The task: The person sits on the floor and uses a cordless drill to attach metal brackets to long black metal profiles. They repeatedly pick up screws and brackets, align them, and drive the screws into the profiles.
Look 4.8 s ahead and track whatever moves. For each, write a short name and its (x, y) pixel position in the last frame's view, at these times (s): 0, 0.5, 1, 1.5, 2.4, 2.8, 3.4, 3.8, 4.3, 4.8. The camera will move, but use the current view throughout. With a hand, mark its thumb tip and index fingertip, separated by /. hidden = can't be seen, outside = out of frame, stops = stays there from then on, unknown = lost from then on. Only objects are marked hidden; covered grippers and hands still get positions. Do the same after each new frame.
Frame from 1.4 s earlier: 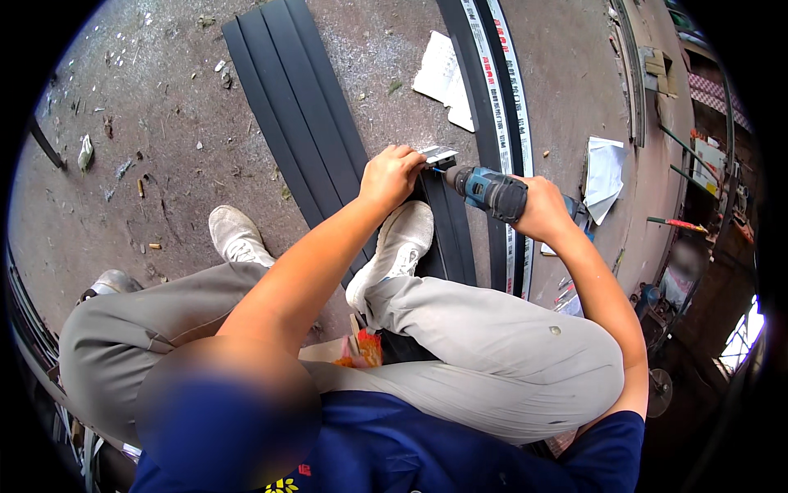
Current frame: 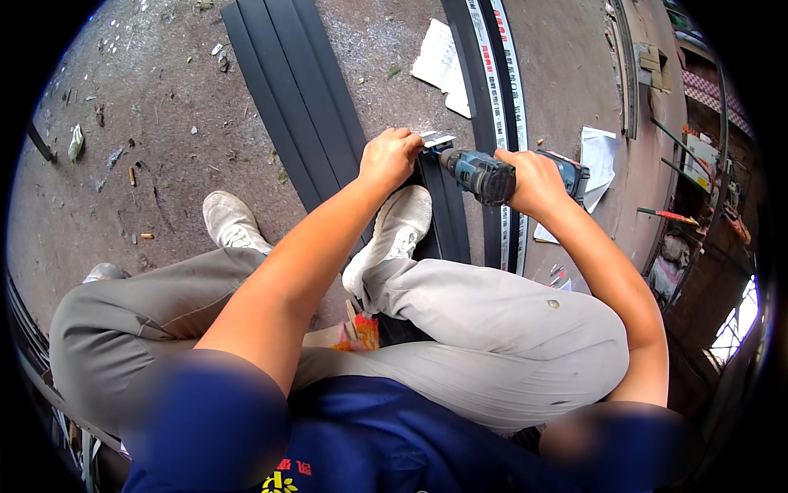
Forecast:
blue and black cordless drill: (492, 177) (493, 178) (493, 178) (491, 177) (496, 177) (496, 180) (654, 433) outside (149, 190) (130, 249)
left hand: (419, 149)/(419, 145) (418, 148)/(418, 145) (420, 148)/(418, 145) (418, 147)/(419, 146) (414, 153)/(419, 145) (399, 125)/(407, 108) (506, 226)/(589, 26) (257, 158)/(248, 33) (131, 171)/(135, 141) (594, 426)/(570, 365)
right hand: (504, 184)/(503, 169) (504, 183)/(502, 166) (504, 181)/(501, 165) (505, 177)/(497, 158) (504, 172)/(499, 162) (503, 162)/(492, 150) (546, 161)/(551, 123) (576, 212)/(602, 98) unknown

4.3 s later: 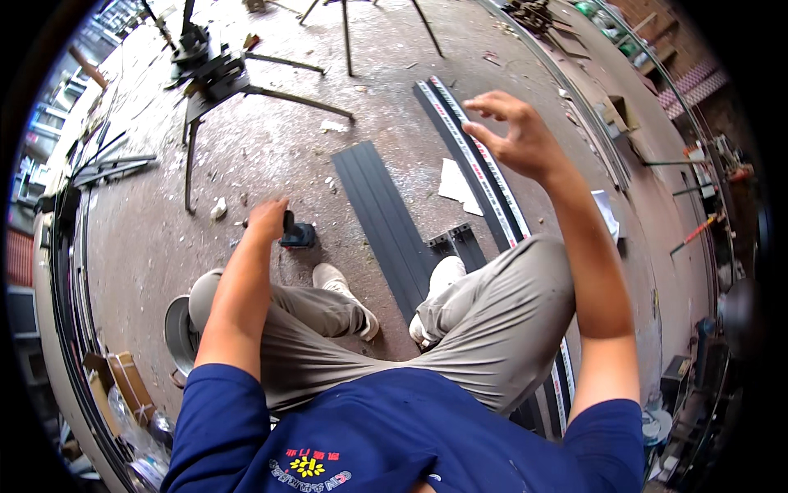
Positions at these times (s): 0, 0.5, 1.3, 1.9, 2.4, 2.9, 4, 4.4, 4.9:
left hand: (274, 224)/(281, 209) (485, 198)/(483, 209) (510, 252)/(517, 266) (517, 270)/(520, 284) (517, 262)/(525, 280) (515, 271)/(519, 290) (504, 275)/(505, 281) (497, 280)/(498, 289) (195, 256)/(198, 245)
right hand: (468, 126)/(467, 106) (115, 364)/(117, 335) (184, 489)/(171, 462) (187, 463)/(159, 433) (201, 473)/(188, 445) (205, 467)/(197, 444) (199, 430)/(187, 406) (220, 428)/(212, 408) (544, 149)/(546, 134)

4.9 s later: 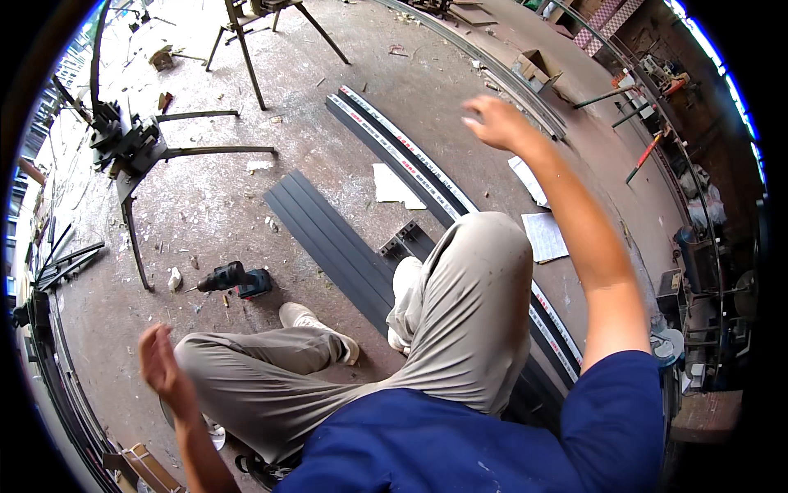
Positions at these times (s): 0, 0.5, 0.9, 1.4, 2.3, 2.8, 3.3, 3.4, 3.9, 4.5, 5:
long black profile with printed tape: (447, 213) (447, 213) (447, 213) (447, 213) (475, 248) (496, 250) (496, 250) (496, 250) (484, 229) (491, 278) (486, 285)
long black profile with printed tape: (465, 206) (465, 206) (477, 204) (477, 220) (491, 243) (513, 208) (506, 210) (506, 209) (490, 200) stops
left hand: (162, 339)/(162, 328) (171, 363)/(165, 345) (172, 323)/(171, 312) (174, 312)/(173, 302) (176, 323)/(173, 311) (176, 326)/(173, 315) (171, 317)/(169, 308) (172, 313)/(171, 304) (173, 312)/(171, 303) (171, 337)/(169, 324) (173, 343)/(170, 330)
right hand: (463, 127)/(462, 111) (473, 212)/(479, 197) (474, 222)/(479, 215) (474, 225)/(484, 216) (474, 269)/(485, 247) (506, 216)/(512, 189) (497, 218)/(504, 196) (496, 220)/(504, 200) (459, 214)/(471, 200) (497, 275)/(501, 270) (488, 282)/(496, 274)

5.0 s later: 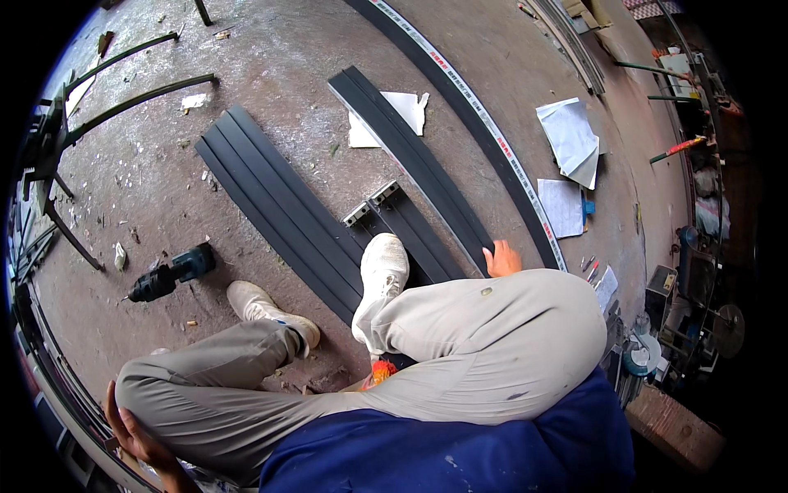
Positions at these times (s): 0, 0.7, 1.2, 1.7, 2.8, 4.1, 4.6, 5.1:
long black profile with printed tape: (480, 256) (472, 254) (466, 244) (436, 241) stops
small silver metal bracket: hidden hidden hidden hidden hidden (249, 420) (240, 430) (128, 442)
left hand: (121, 412)/(113, 388) (121, 414)/(112, 390) (124, 409)/(115, 386) (129, 412)/(119, 393) (215, 425)/(217, 424) (249, 423)/(245, 422) (239, 431)/(239, 430) (127, 464)/(107, 438)
right hand: (484, 253)/(495, 244) (481, 262)/(491, 250) (492, 273)/(497, 260) (544, 175)/(539, 150) (579, 194)/(558, 182) (567, 172)/(542, 157) (575, 176)/(540, 169) (391, 259)/(349, 180)

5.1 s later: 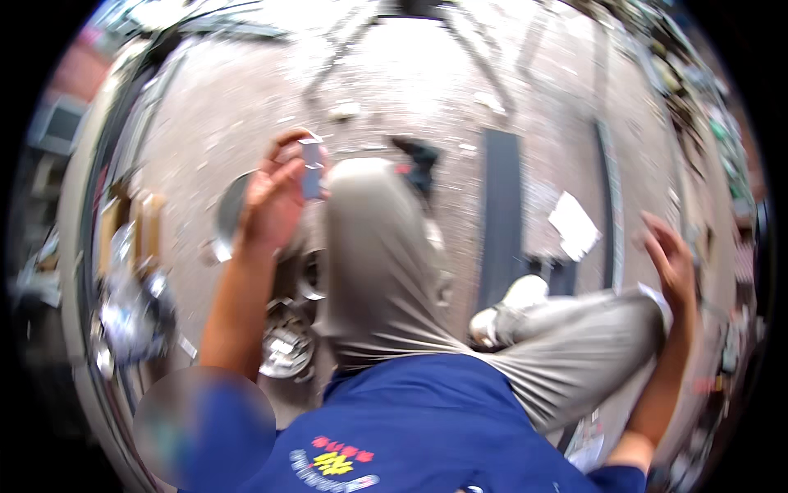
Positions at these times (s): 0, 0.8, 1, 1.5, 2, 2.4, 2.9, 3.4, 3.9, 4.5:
blue and black cordless drill: (417, 163) (417, 163) (417, 163) (417, 163) (417, 163) (417, 163) (429, 173) (594, 192) (645, 189) (684, 234)
small silver metal bracket: (311, 168) (627, 221) (585, 258) (574, 262) stops
left hand: (298, 167)/(309, 135) (593, 212)/(622, 176) (560, 186)/(580, 166) (552, 179)/(566, 166) (534, 164)/(546, 153) (425, 181)/(426, 152) (403, 177)/(417, 161) (563, 197)/(603, 161) (503, 96)/(499, 67) (326, 269)/(326, 264)
right hand: (650, 242)/(647, 219) (629, 225)/(630, 221) (589, 263)/(590, 261) (580, 267)/(581, 264) (584, 272)/(583, 262) (596, 252)/(598, 242) (610, 238)/(611, 227) (599, 240)/(609, 187) (628, 208)/(632, 204) (680, 225)/(681, 204)

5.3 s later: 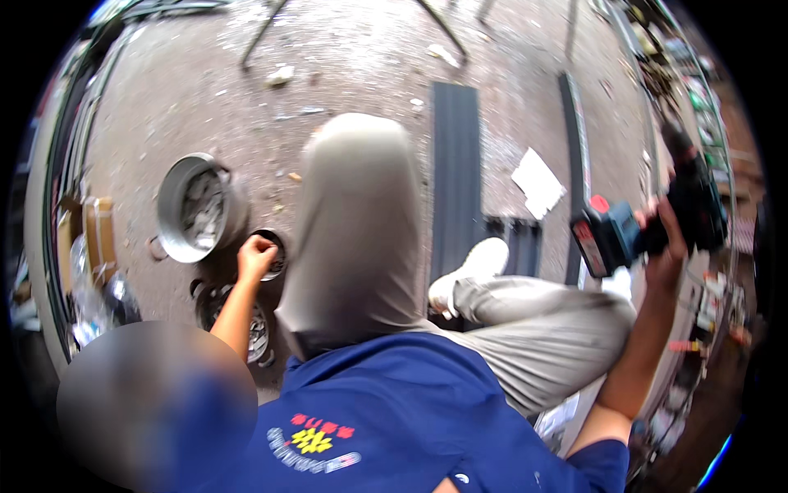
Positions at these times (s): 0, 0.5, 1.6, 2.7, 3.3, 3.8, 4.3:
blue and black cordless drill: (665, 219) (670, 213) (635, 209) (657, 218) (590, 254) (583, 268) (566, 262)
left hand: (271, 249)/(268, 246) outside (609, 63)/(611, 66) (600, 152)/(591, 149) (524, 223)/(522, 216) (523, 224)/(520, 225) (525, 222)/(521, 224)
right hand: (661, 203)/(661, 176) (685, 198)/(680, 160) (643, 196)/(633, 197) (642, 205)/(645, 190) (584, 242)/(584, 240) (576, 259)/(577, 257) (563, 261)/(565, 255)

